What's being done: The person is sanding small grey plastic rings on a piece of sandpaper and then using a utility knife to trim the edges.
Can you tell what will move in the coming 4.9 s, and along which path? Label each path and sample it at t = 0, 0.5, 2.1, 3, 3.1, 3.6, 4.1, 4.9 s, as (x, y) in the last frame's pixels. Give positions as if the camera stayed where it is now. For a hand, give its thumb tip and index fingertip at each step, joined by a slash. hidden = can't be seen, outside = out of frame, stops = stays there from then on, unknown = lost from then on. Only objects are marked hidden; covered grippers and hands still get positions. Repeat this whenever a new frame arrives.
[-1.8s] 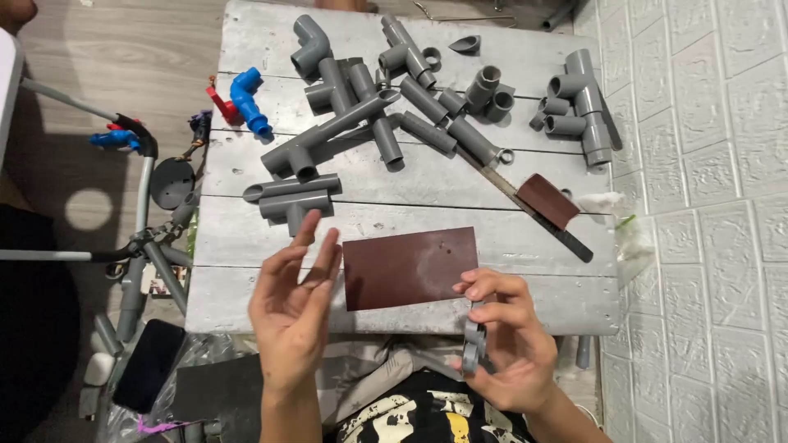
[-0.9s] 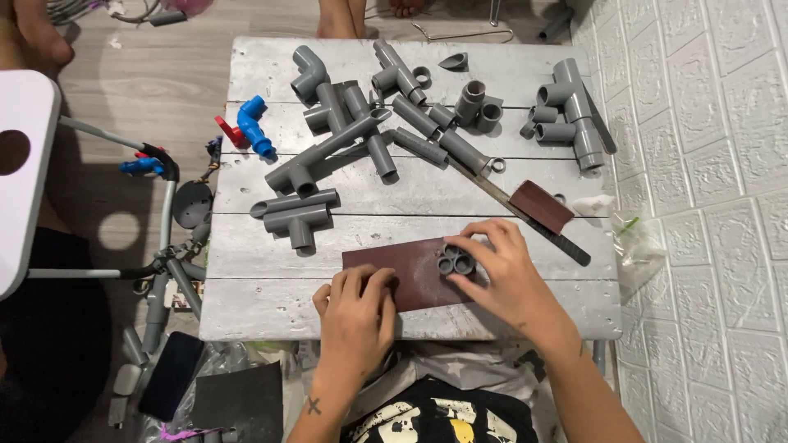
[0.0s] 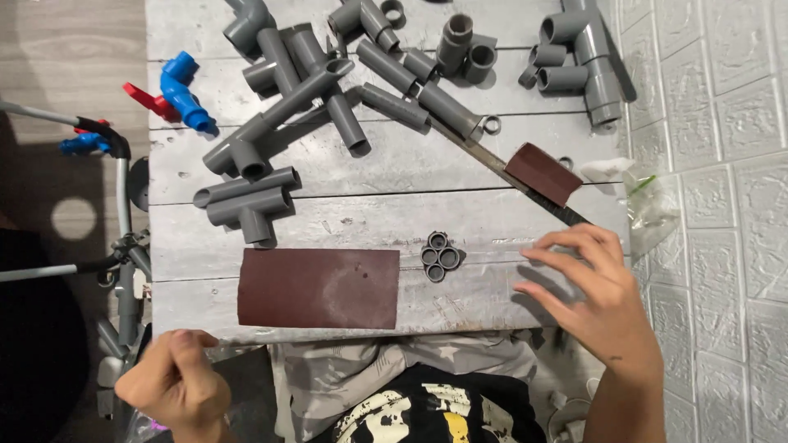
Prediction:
large flat maroon sandpaper sheet: (319, 288) (338, 278) (297, 273) (351, 298) (349, 298) (337, 304) (354, 337) (393, 316)
crumpled white tissue: (608, 169) (608, 169) (570, 243) hidden hidden hidden hidden hidden
left hand: (182, 327)/(214, 342) (305, 305)/(304, 292) (297, 244)/(283, 252) (361, 273)/(358, 285) (358, 269)/(353, 282) (300, 310)/(301, 277) (451, 412)/(471, 381) (446, 341)/(434, 299)
right hand: (516, 292)/(524, 258) (472, 268)/(475, 236) (568, 249)/(569, 238) (637, 327)/(635, 330) (635, 326)/(633, 327) (708, 343)/(710, 344) (512, 302)/(388, 307) (499, 294)/(504, 272)

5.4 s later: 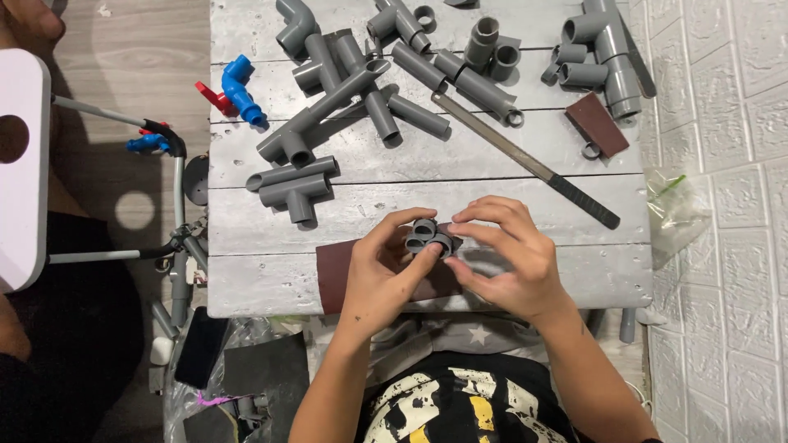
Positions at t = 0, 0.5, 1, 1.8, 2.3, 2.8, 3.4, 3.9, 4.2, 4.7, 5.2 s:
cluster of grey plastic rings: (427, 240) (424, 248) (425, 252) (428, 256) (446, 246) (448, 223) (440, 230) stops
green plastic bag: hidden hidden hidden hidden (241, 324) (241, 324) (220, 232) (222, 278) (208, 290) (207, 287) (229, 285)
left hand: (438, 252)/(432, 215) (434, 254)/(431, 226) (438, 253)/(430, 219) (430, 260)/(414, 219) (417, 253)/(397, 221) (436, 254)/(423, 224) (251, 260)/(231, 246) (231, 318)/(200, 284) (236, 328)/(180, 289) (242, 305)/(227, 304) (258, 289)/(262, 279)
right hand: (447, 251)/(450, 230) (447, 244)/(447, 244) (450, 248)/(452, 250) (444, 271)/(451, 269) (456, 334)/(453, 330) (592, 355)/(595, 349) (492, 336)/(492, 330) (491, 324)/(493, 320) (489, 318)/(493, 315) (491, 306)/(511, 335) (489, 308)/(513, 336)

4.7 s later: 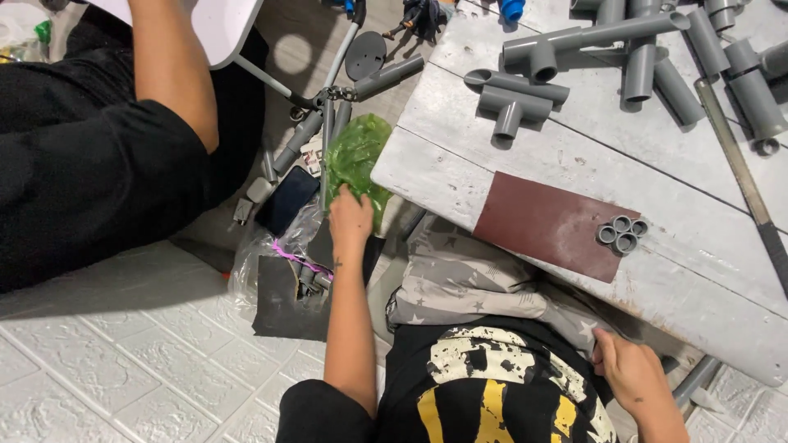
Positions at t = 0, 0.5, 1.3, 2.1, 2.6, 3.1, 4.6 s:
cluster of grey plastic rings: (622, 233) (622, 233) (622, 233) (622, 233) (622, 233) (640, 258) (678, 322)
yellow utility knife: hidden hidden (372, 189) (306, 234) (775, 324) (738, 345) (778, 400)
green plastic bag: (359, 162) (375, 173) (435, 239) stops
left hand: (362, 197)/(345, 189) (373, 193)/(379, 187) (378, 196)/(368, 187) (288, 273)/(283, 247) (679, 348)/(698, 325) (684, 288)/(698, 245) (745, 369)/(752, 305)
right hand: (599, 333)/(599, 369) (597, 334)/(601, 371) (592, 332)/(593, 368) (562, 371)/(554, 376) (700, 352)/(742, 301) (721, 371)/(719, 340) (727, 400)/(749, 364)

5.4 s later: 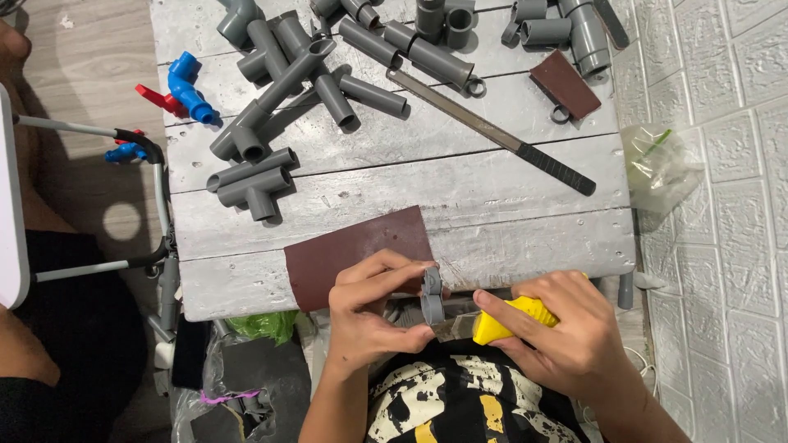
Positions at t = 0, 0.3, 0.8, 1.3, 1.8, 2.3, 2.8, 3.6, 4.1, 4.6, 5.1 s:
cluster of grey plastic rings: (432, 295) (431, 299) (427, 295) (437, 306) (431, 308) (427, 311) (424, 302) (425, 305) stops
yellow utility knife: (513, 317) (514, 317) (511, 320) (493, 319) (485, 331) (504, 316) (503, 319) (511, 295) (499, 296) (503, 299) (499, 304)
left hand: (436, 330)/(427, 266) (438, 334)/(432, 271) (437, 325)/(425, 264) (424, 339)/(426, 278) (416, 340)/(420, 281) (418, 344)/(424, 281) (429, 334)/(420, 272) (421, 333)/(425, 278) (421, 333)/(428, 280) stops
right hand: (485, 339)/(479, 303) (486, 337)/(480, 302) (490, 335)/(480, 303) (469, 339)/(462, 308) (464, 351)/(453, 317) (480, 336)/(472, 302) (480, 338)/(470, 305) (489, 309)/(486, 279) (482, 305)/(475, 277) (482, 311)/(474, 282) (472, 321)/(465, 290)

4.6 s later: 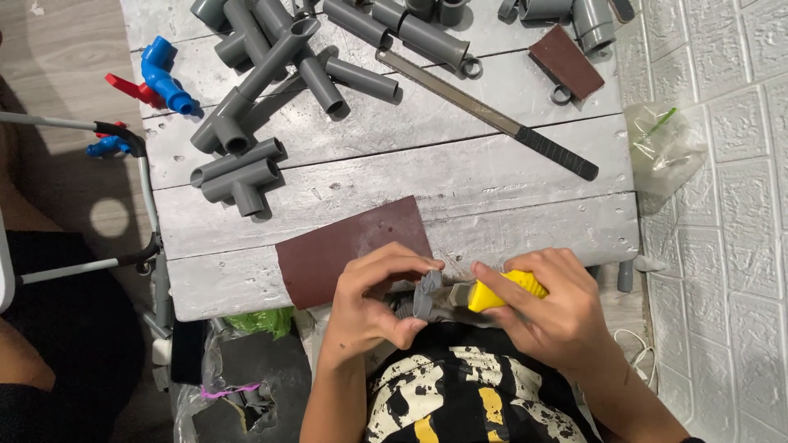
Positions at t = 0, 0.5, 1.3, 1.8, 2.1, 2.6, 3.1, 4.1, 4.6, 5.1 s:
cluster of grey plastic rings: (426, 295) (425, 299) (425, 305) (428, 275) (429, 280) (438, 285) (426, 275) (428, 287) stops
yellow utility knife: (507, 288) (503, 293) (505, 291) (501, 299) (498, 297) (510, 283) (496, 296) (547, 258) (500, 286) (496, 293)
left hand: (427, 332)/(431, 274) (427, 330)/(430, 275) (426, 339)/(431, 285) (430, 309)/(433, 269) (427, 317)/(435, 272) (434, 314)/(439, 272) (424, 308)/(430, 242) (423, 320)/(437, 268) (436, 327)/(435, 267) (429, 313)/(435, 251)
right hand: (485, 300)/(477, 271) (475, 312)/(468, 280) (481, 303)/(476, 273) (473, 322)/(465, 285) (471, 320)/(462, 284) (486, 305)/(474, 275) (475, 312)/(467, 281) (521, 271)/(518, 245) (476, 304)/(467, 270) (470, 309)/(462, 273)

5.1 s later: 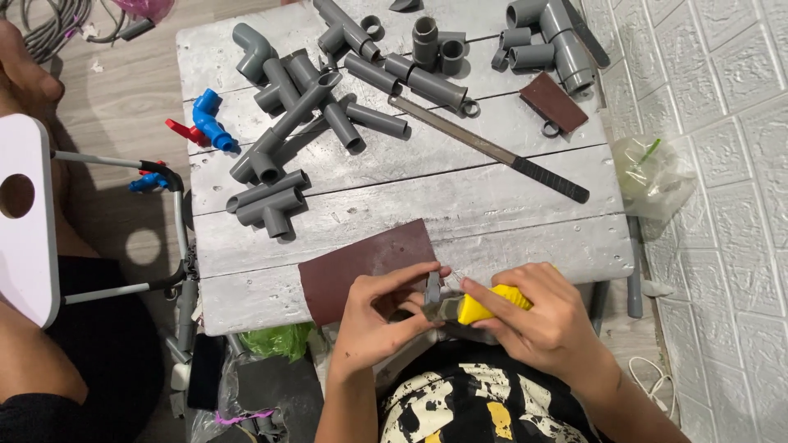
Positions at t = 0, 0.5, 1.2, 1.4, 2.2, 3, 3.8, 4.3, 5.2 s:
cluster of grey plastic rings: (432, 294) (427, 285) (422, 294) (426, 290) (416, 302) (409, 282) (399, 226) (387, 235) (388, 197)
large flat maroon sandpaper sheet: (368, 269) (368, 269) (368, 269) (368, 269) (368, 269) (368, 269) (368, 269) (368, 269) (288, 285)
yellow utility knife: (495, 303) (506, 295) (524, 274) (495, 303) (522, 270) (490, 279) (501, 252) (501, 252) (489, 235)
left hand: (434, 323)/(438, 266) (433, 316)/(435, 263) (434, 322)/(430, 265) (428, 315)/(433, 263) (425, 329)/(425, 272) (412, 300)/(407, 253) (347, 311)/(264, 212) (288, 274)/(255, 209) (311, 286)/(305, 267)
right hand: (473, 320)/(464, 286) (483, 311)/(475, 278) (500, 290)/(494, 261) (477, 318)/(464, 285) (499, 287)/(491, 257) (474, 290)/(467, 255) (390, 247)/(377, 222) (384, 249)/(360, 226) (507, 257)/(497, 219)

